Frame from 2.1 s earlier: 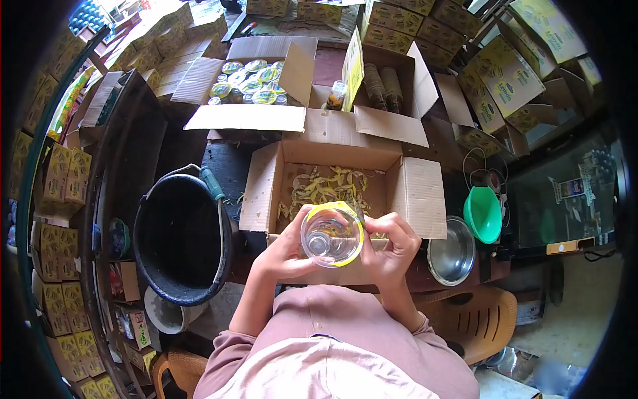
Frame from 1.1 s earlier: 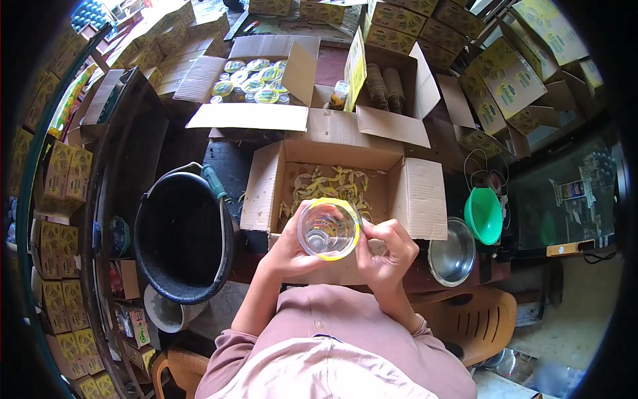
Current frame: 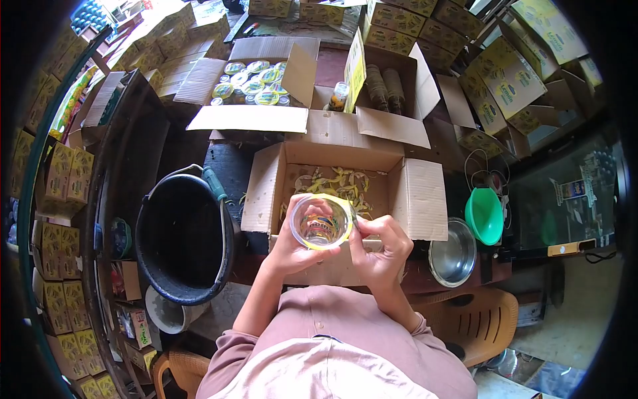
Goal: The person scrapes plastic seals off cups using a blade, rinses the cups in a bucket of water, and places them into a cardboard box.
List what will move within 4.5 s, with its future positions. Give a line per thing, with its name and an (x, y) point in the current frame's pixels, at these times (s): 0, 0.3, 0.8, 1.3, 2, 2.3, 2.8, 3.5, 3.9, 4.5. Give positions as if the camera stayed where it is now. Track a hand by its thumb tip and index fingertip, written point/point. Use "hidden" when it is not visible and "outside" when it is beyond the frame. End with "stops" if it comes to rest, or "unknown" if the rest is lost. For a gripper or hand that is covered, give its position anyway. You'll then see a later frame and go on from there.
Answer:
clear plastic cup with yellow rim: (321, 222) (322, 224) (324, 217) (321, 216) (329, 223) (326, 220) (323, 222) (332, 232) (323, 225) (329, 238)
metal blade: (354, 215) (351, 216) (363, 210) (358, 219) (364, 208) (367, 213) (359, 218) (364, 215) (359, 223) (360, 219)
left hand: (341, 252)/(320, 201) (336, 254)/(320, 201) (336, 244)/(323, 198) (337, 244)/(319, 199) (340, 250)/(326, 204) (338, 248)/(324, 200) (334, 251)/(322, 202) (336, 261)/(339, 211) (336, 259)/(325, 202) (336, 266)/(333, 218)

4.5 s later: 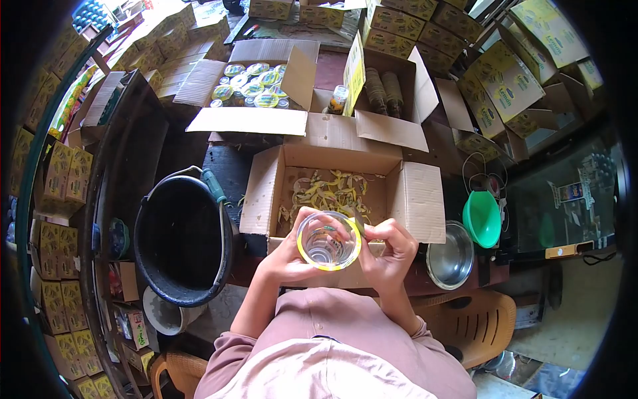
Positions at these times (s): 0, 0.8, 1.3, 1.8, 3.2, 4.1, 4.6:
clear plastic cup with yellow rim: (328, 240) (314, 230) (315, 227) (316, 230) (323, 239) (321, 234) (325, 238)
metal blade: (359, 221) (370, 207) (365, 224) (353, 234) (359, 233) (359, 230) (357, 225)
left hand: (334, 268)/(332, 221) (310, 256)/(320, 207) (323, 257)/(317, 200) (338, 263)/(315, 206) (342, 267)/(330, 215) (342, 261)/(318, 207) (341, 269)/(330, 213)
right hand: (356, 235)/(363, 230) (369, 214)/(377, 195) (356, 239)/(370, 224) (347, 242)/(356, 240) (356, 240)/(361, 234) (357, 238)/(363, 233) (355, 237)/(359, 229)

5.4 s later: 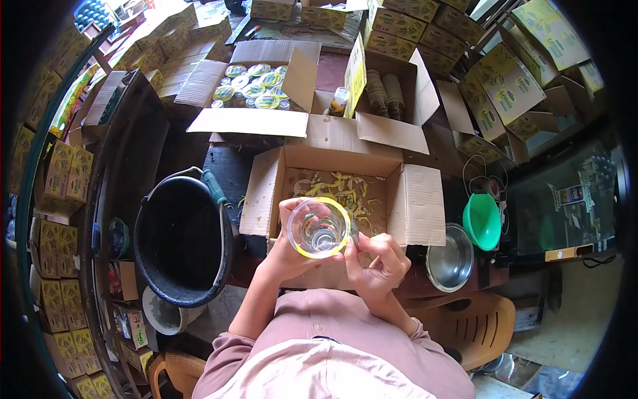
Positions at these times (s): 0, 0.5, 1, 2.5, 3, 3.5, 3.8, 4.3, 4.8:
clear plastic cup with yellow rim: (319, 227) (325, 237) (326, 237) (326, 217) (335, 225) (327, 220) stops
metal blade: (354, 231) (358, 223) (361, 228) (360, 220) (368, 205) (359, 221) (362, 216) stops
left hand: (341, 259)/(324, 209) (342, 267)/(321, 210) (343, 272)/(325, 212) (341, 239)/(322, 199) (343, 250)/(333, 206) (338, 244)/(321, 198) (340, 248)/(327, 202) (332, 246)/(325, 201) (340, 251)/(329, 203)
right hand: (351, 241)/(358, 238) (355, 237)/(360, 230) (356, 237)/(362, 231) (355, 230)/(361, 225) (362, 222)/(370, 218) (353, 233)/(363, 228) (358, 229)/(364, 225) stops

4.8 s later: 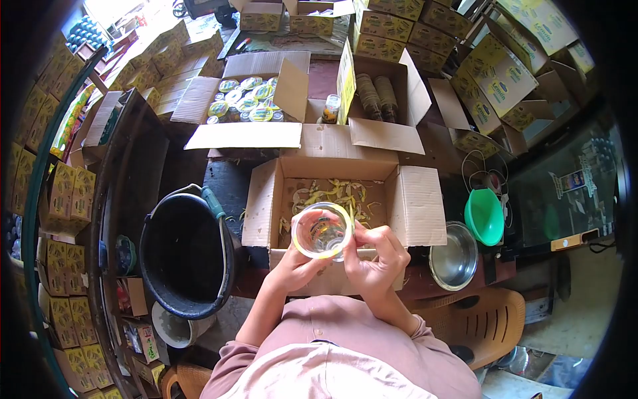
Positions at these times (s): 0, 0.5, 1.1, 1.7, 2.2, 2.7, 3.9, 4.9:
clear plastic cup with yellow rim: (323, 231) (319, 234) (310, 229) (315, 239) (319, 241) (317, 242) (230, 299) (192, 282)
metal blade: (352, 220) (359, 212) (340, 229) (353, 226) (350, 225) (354, 225) hidden (365, 226)
left hand: (335, 258)/(321, 212) (311, 248)/(318, 208) (321, 254)/(304, 205) (333, 267)/(316, 214) (332, 270)/(317, 215) (330, 272)/(316, 213) (239, 311)/(208, 261) (174, 293)/(180, 257)
right hand: (350, 234)/(356, 230) (356, 228)/(362, 221) (340, 239)/(346, 236) (349, 237)/(356, 231) (349, 239)/(353, 233) (353, 236)/(359, 232) (364, 224)/(353, 198) (363, 236)/(371, 217)

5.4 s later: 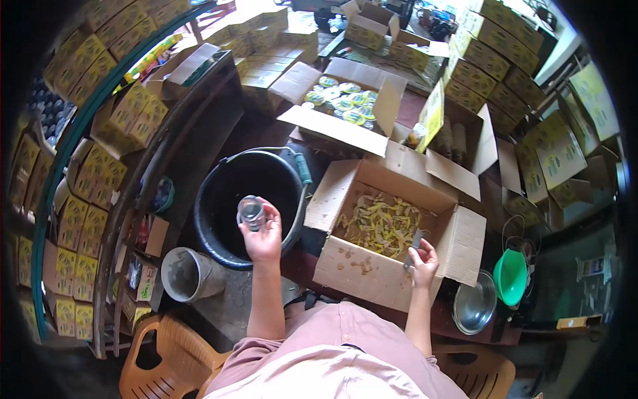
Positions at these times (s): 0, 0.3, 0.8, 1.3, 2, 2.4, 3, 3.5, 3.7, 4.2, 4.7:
clear plastic cup with yellow rim: (251, 211) (253, 205) (250, 212) (257, 165) (412, 118) (411, 134) (418, 134) stops
metal blade: (414, 247) (415, 251) (419, 253) (420, 250) (436, 244) (432, 232) (438, 229) (430, 222) (427, 220) (420, 215) (432, 220)
left hand: (236, 221)/(251, 201) (235, 213)/(254, 197) (241, 210)/(251, 202) (239, 158)/(259, 153) (413, 132)/(415, 127) (412, 147)/(412, 143) (415, 134)/(421, 129) (321, 96)/(315, 88) (315, 112)/(303, 97) (340, 120)/(360, 103) (345, 123)/(367, 111)
right hand: (410, 250)/(420, 240) (412, 254)/(420, 247) (418, 254)/(426, 249) (419, 252)/(427, 247) (434, 246)/(440, 242) (431, 236)/(436, 231) (436, 232)/(441, 227) (428, 224)/(434, 218) (425, 222)/(432, 217) (419, 216)/(425, 212) (430, 223)/(437, 218)

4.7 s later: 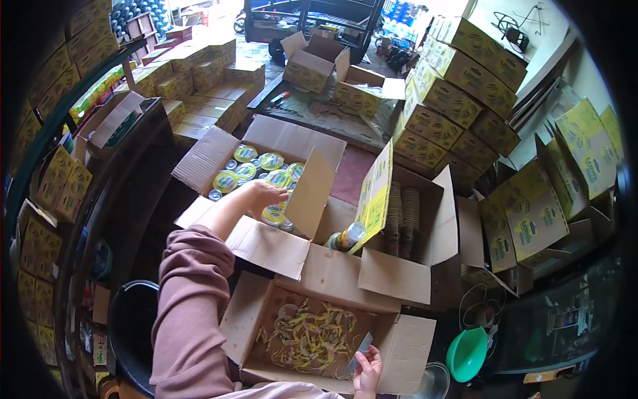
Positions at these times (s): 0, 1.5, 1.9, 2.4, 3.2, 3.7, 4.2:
metal blade: (361, 350) outside outside outside outside (140, 395) (130, 379)
cup with yellow lemon seal: (276, 212) (272, 392) outside outside (218, 398) (145, 377) (149, 374)
left hand: (258, 221)/(286, 200) outside/(272, 387) outside outside/(281, 398) outside/(198, 385) (166, 381)/(131, 370) (167, 379)/(136, 365)
right hand: (358, 354)/(368, 346) outside outside outside outside outside/(143, 397) (147, 387)/(138, 382)

